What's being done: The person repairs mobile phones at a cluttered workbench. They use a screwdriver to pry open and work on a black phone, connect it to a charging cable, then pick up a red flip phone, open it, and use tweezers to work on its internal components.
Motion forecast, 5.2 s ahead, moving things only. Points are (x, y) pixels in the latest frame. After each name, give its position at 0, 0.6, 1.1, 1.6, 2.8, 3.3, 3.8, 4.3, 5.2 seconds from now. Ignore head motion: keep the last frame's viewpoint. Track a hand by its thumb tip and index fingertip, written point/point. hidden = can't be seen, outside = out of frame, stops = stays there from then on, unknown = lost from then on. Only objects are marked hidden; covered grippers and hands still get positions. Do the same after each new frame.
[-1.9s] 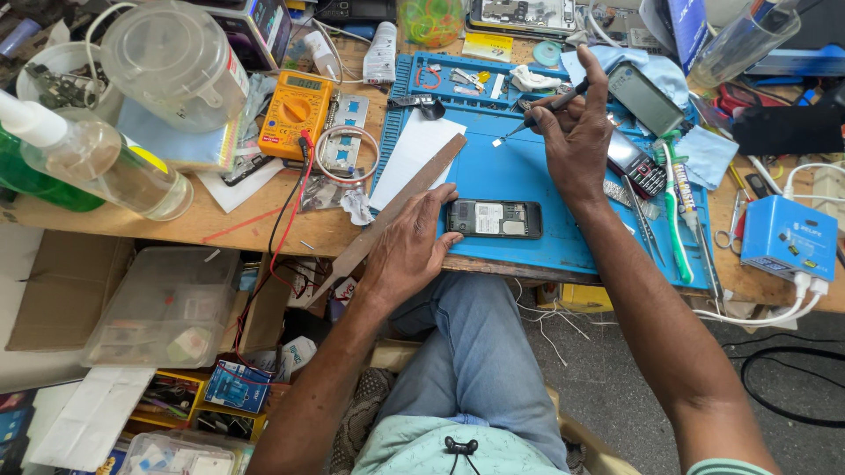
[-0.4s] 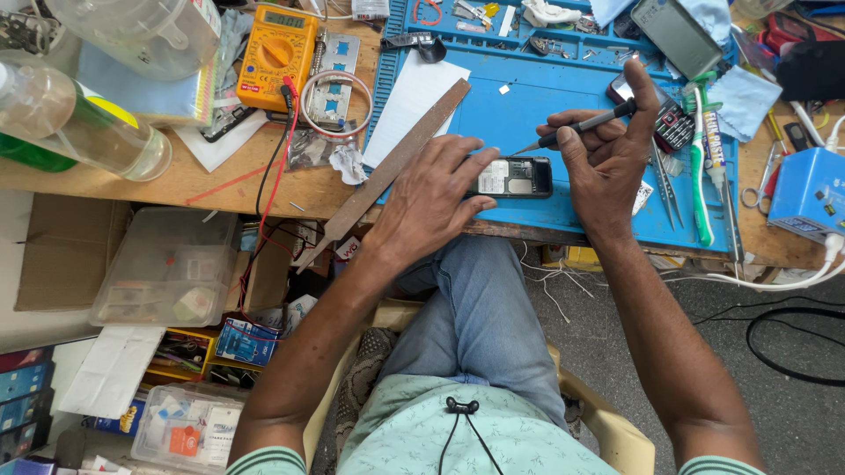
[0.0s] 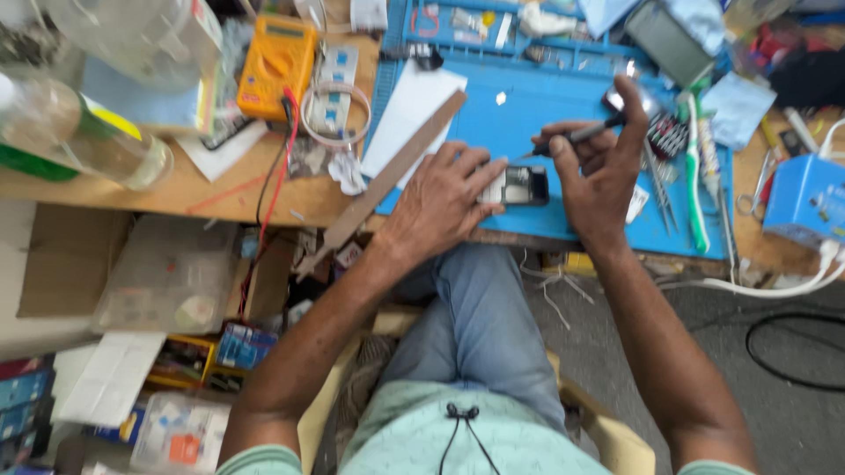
black precision screwdriver: (573, 137) (572, 144) (565, 148) (525, 131) (536, 132) (534, 124) (525, 129) (575, 58) (623, 134)
right hand: (558, 142)/(618, 90) (554, 146)/(622, 99) (546, 148)/(607, 102) (514, 142)/(530, 96) (509, 135)/(534, 81) (501, 132)/(531, 73) (511, 142)/(520, 90) (565, 56)/(622, 4) (608, 134)/(690, 101)

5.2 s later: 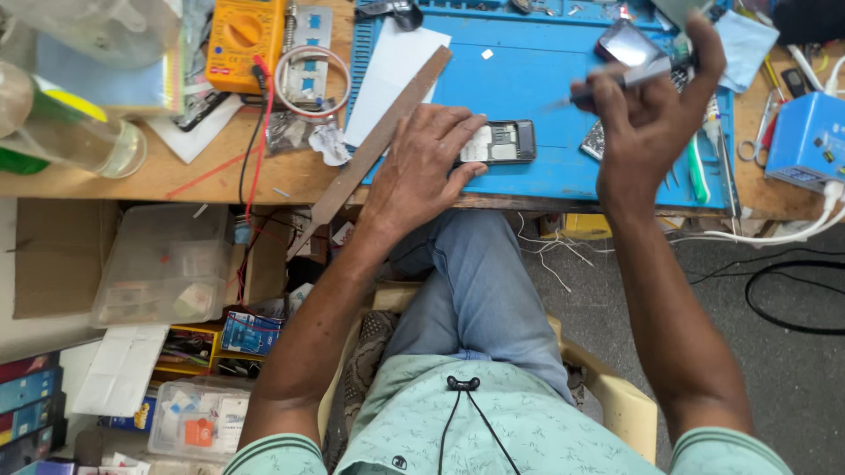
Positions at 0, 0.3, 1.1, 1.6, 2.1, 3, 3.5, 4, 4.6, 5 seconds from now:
black precision screwdriver: (618, 84) (622, 143) (615, 140) (608, 142) (573, 135) (584, 132) (579, 134) (589, 137) (588, 134) (593, 83)
right hand: (602, 86)/(688, 43) (599, 141)/(681, 114) (587, 142)/(661, 111) (576, 145)/(639, 112) (547, 142)/(579, 98) (544, 136)/(585, 88) (544, 145)/(570, 97) (541, 133)/(599, 80) (553, 131)/(601, 82) (571, 91)/(596, 28)

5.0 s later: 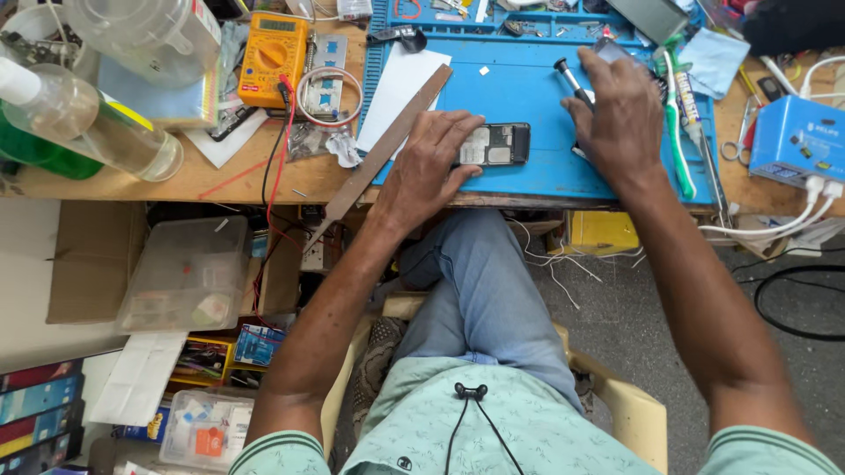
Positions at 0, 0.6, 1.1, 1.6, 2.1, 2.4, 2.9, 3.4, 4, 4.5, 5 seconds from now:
black keypad phone: (485, 145) (440, 178) (486, 101) (504, 101) (504, 104) (506, 103) (502, 103) (449, 96) (420, 200) (452, 183) (483, 189)
black precision screwdriver: (580, 92) (580, 119) stops
phone battery with worn white label: (589, 136) (589, 136) (625, 138) (560, 124) (525, 111) (501, 118) (497, 116) (456, 98) (434, 204) (456, 191) hidden
dark phone back cover: (651, 13) (651, 13) (651, 13) (651, 13) (651, 13) (651, 13) (651, 13) (651, 13) (644, 4) outside (484, 190)
left hand: (478, 175)/(479, 118) (391, 139)/(409, 117) (487, 52)/(491, 16) (478, 56)/(526, 49) (476, 55)/(525, 49) (476, 54)/(527, 49) (478, 55)/(522, 53) (431, 59)/(440, 41) (402, 183)/(396, 148) (398, 164)/(427, 123) (452, 169)/(465, 125)
right hand: (566, 105)/(584, 49) (555, 172)/(558, 143) (638, 153)/(635, 132) (578, 126)/(570, 107) (547, 123)/(549, 83) (517, 110)/(511, 89) (526, 108)/(496, 90) (561, 148)/(552, 128) (657, 42)/(664, 19) (696, 4)/(689, 5) (517, 187)/(516, 179)

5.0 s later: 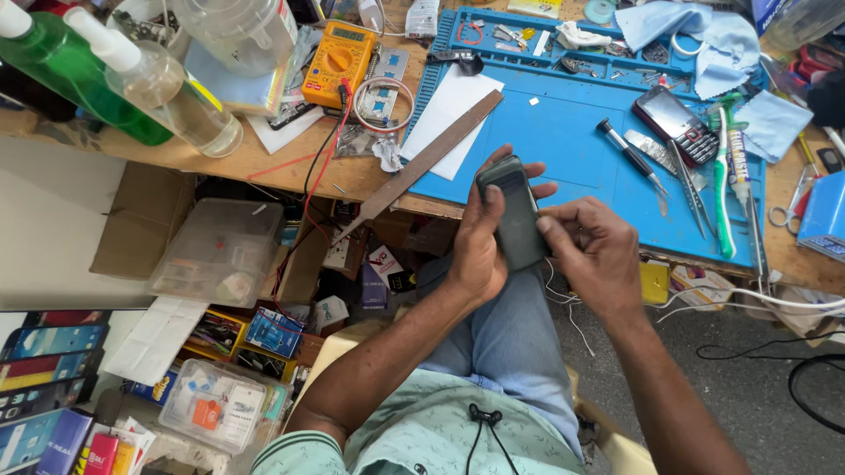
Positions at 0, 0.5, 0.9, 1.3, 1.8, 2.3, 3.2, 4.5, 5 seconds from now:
black keypad phone: (514, 214) (513, 217) (541, 265) (535, 284) (588, 281) (555, 286) (538, 284) (613, 394) (469, 295)
dark phone back cover: (515, 214) (511, 217) (555, 266) (580, 295) (637, 301) hidden hidden hidden hidden
white multi-head charging cable: (753, 296) (753, 296) (753, 296) (753, 296) (753, 296) (753, 296) (753, 296) (784, 372) (599, 352)
left hand: (487, 189)/(507, 150) (511, 201)/(506, 154) (536, 254)/(541, 238) (525, 263)/(532, 255) (545, 289)/(547, 278) (562, 262)/(562, 251) (523, 254)/(543, 254) (603, 416)/(628, 401) (496, 238)/(493, 218)
right hand: (549, 218)/(549, 211) (513, 275)/(532, 220) (559, 266)/(571, 239) (547, 308)/(566, 278) (621, 353)/(637, 330) (574, 345)/(581, 317) (559, 324)/(556, 300) (713, 352)/(717, 320) (711, 445)/(700, 437)

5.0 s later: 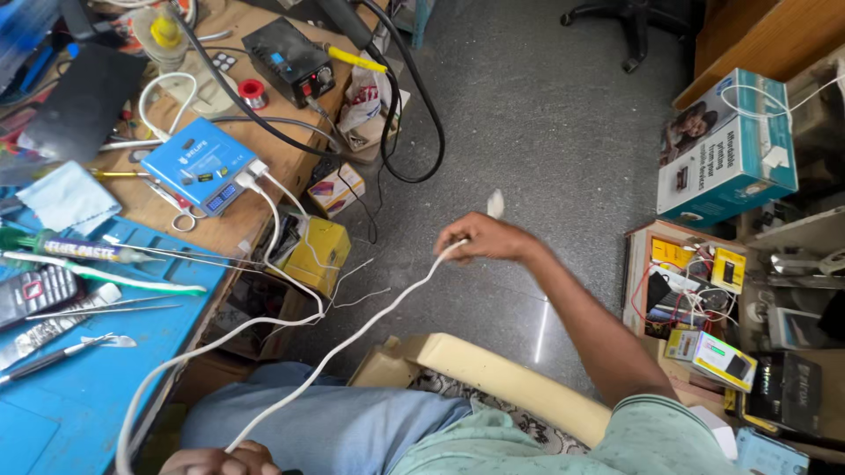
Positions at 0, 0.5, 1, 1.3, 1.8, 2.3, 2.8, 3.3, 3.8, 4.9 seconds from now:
black keypad phone: (271, 471) (266, 456) (260, 441) (232, 442) (144, 444) (176, 391) (175, 393) (147, 422) (170, 388) (349, 228)
white multi-head charging cable: (357, 334) (398, 313) (409, 308) (436, 315) (360, 287) (306, 323) (304, 346) (315, 349) (321, 322) (357, 320)
left hand: (199, 435)/(174, 431) (229, 411)/(203, 402) (259, 410)/(229, 397) (224, 436)/(192, 415) (158, 447)/(128, 402) (163, 397)/(186, 348) (161, 397)/(184, 348) (166, 417)/(143, 387) (175, 392)/(165, 358) (215, 352)/(211, 329)
right hand: (445, 257)/(441, 260) (555, 192)/(549, 185) (609, 128)/(619, 101) (485, 186)/(491, 161) (349, 260)/(339, 253) (289, 353)/(276, 336) (278, 366)/(260, 353) (299, 361)/(258, 368) (314, 305)/(296, 293) (354, 238)/(343, 219)

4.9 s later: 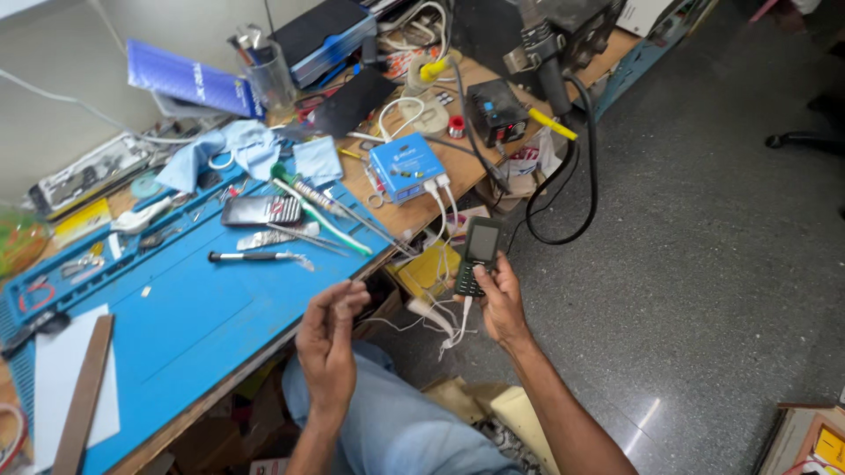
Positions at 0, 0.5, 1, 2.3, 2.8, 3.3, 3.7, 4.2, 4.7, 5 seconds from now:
black keypad phone: (478, 257) (482, 267) (482, 269) (429, 222) (339, 136) (322, 154) (310, 154) stops
white multi-head charging cable: (449, 340) (473, 332) (494, 322) (405, 336) (383, 221) (332, 239) (276, 249) stops
red and black keypad phone: (261, 211) (261, 211) (261, 211) (261, 211) (261, 211) (261, 211) (249, 212) (245, 212) (157, 293) (157, 293)
left hand: (345, 306)/(349, 287) (427, 218)/(442, 183) (477, 144)/(482, 103) (349, 389)/(340, 362) (349, 436)/(344, 413) (347, 446)/(341, 422) (331, 439)/(323, 409) (295, 372)/(279, 336) (187, 287)/(173, 263) (193, 288)/(171, 258)
right hand: (477, 267)/(474, 248) (480, 273)/(476, 260) (473, 281)/(467, 266) (452, 239)/(444, 218) (348, 138)/(351, 131) (333, 158)/(335, 138) (293, 199)/(275, 172) (280, 221)/(256, 196) (238, 265)/(219, 238) (296, 250)/(275, 232)

